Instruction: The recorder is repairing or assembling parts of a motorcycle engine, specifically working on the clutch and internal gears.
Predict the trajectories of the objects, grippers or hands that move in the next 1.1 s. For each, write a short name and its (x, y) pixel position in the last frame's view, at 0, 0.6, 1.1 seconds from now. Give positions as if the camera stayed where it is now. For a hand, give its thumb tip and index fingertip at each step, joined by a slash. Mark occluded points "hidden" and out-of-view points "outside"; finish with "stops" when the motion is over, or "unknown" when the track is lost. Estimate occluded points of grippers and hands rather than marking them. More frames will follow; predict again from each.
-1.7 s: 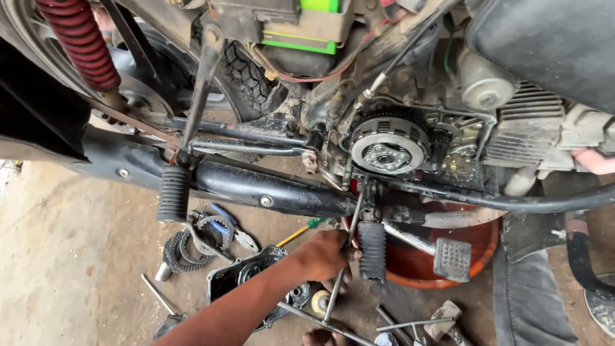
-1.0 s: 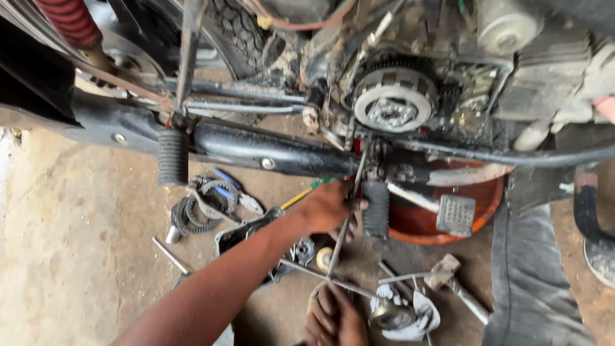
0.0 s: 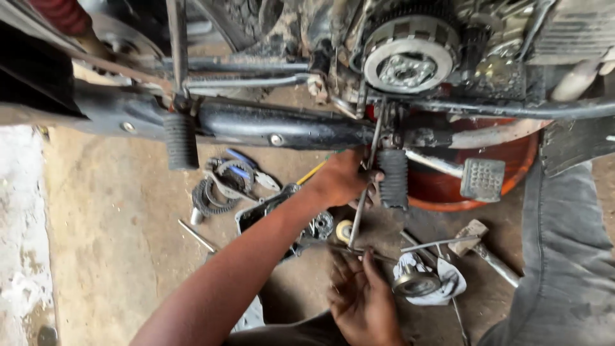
right hand: (362, 258)/(353, 263) (361, 260)/(351, 269) (342, 268)/(336, 271)

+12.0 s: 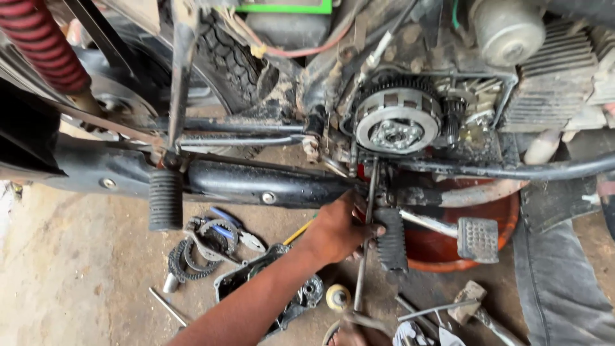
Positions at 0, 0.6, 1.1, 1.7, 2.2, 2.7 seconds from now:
steel T-handle socket wrench: (365, 250) (365, 240) (364, 239) (365, 237) (354, 249) (410, 235)
left hand: (381, 229)/(364, 212) (377, 224)/(360, 205) (377, 219)/(363, 208) (376, 219)/(359, 203) (368, 222)/(354, 199) (408, 247)/(399, 248)
right hand: (372, 304)/(341, 302) (378, 309)/(339, 306) (367, 305)/(371, 296) (345, 281)/(355, 295) (339, 307)/(345, 292) (407, 319)/(403, 308)

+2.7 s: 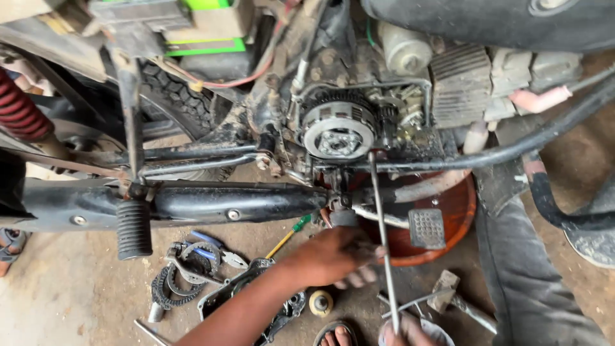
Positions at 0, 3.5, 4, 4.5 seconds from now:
steel T-handle socket wrench: (384, 245) (391, 252) (393, 254) (400, 248)
left hand: (375, 254)/(370, 257) (405, 240)/(399, 244) (407, 238)/(394, 241) (406, 239)/(395, 238)

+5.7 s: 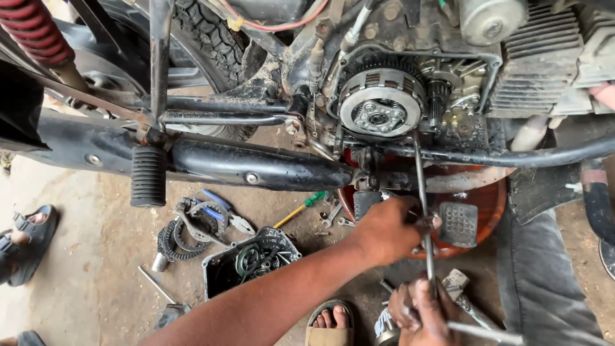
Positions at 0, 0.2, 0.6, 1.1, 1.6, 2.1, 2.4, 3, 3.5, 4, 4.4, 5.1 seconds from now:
steel T-handle socket wrench: (426, 231) (425, 228) (427, 234) (428, 232) (411, 231) (412, 232) (415, 232) (423, 219) (380, 223) (377, 216) (378, 213) (371, 208)
left hand: (437, 224)/(420, 222) (433, 226)/(423, 221) (430, 222)/(422, 213) (433, 228)/(426, 216) (420, 236)/(419, 235) (423, 263)/(432, 260) (428, 263)/(430, 262) (421, 226)/(422, 231) (380, 192)/(380, 216) (379, 188)/(382, 189) (375, 194)/(380, 182) (377, 213)/(382, 224)
right hand: (426, 282)/(417, 299) (414, 285)/(410, 293) (414, 276)/(424, 276) (411, 282)/(431, 288) (411, 313)/(418, 254) (413, 321)/(417, 274) (414, 322)/(415, 273) (420, 289)/(418, 264) (389, 297)/(392, 299) (368, 255)/(374, 249) (363, 249)/(381, 248) (369, 244)/(360, 243)

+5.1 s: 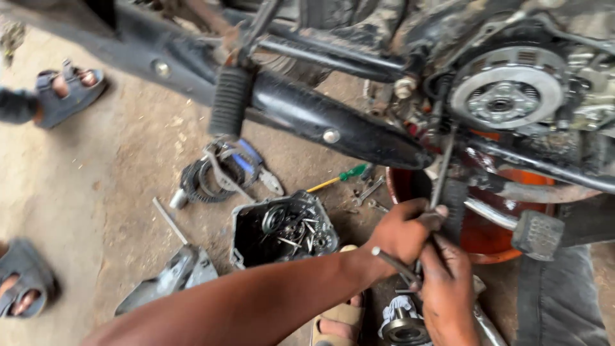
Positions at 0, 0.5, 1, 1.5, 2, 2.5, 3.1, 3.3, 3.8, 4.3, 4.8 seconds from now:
steel T-handle socket wrench: (434, 204) (434, 206) (451, 237) (496, 235) (486, 233) (474, 231) (468, 235) (465, 236) (471, 248) (407, 275) (438, 327)
left hand: (447, 212)/(439, 223) (441, 209)/(434, 227) (468, 231)/(448, 247) (510, 237)/(506, 229) (485, 266)/(484, 271) (474, 266)/(483, 262) (485, 265)/(494, 264) (481, 265)/(484, 260) (450, 248)/(455, 264) (408, 317)/(394, 297) (421, 312)/(408, 301)
right hand: (422, 240)/(410, 236) (422, 245)/(410, 244) (428, 321)/(436, 307) (483, 279)/(484, 265) (475, 279)/(481, 262) (459, 273)/(466, 257) (454, 280)/(447, 259) (452, 277)/(446, 256) (456, 314)/(455, 311) (437, 308)/(434, 298) outside/(418, 315)

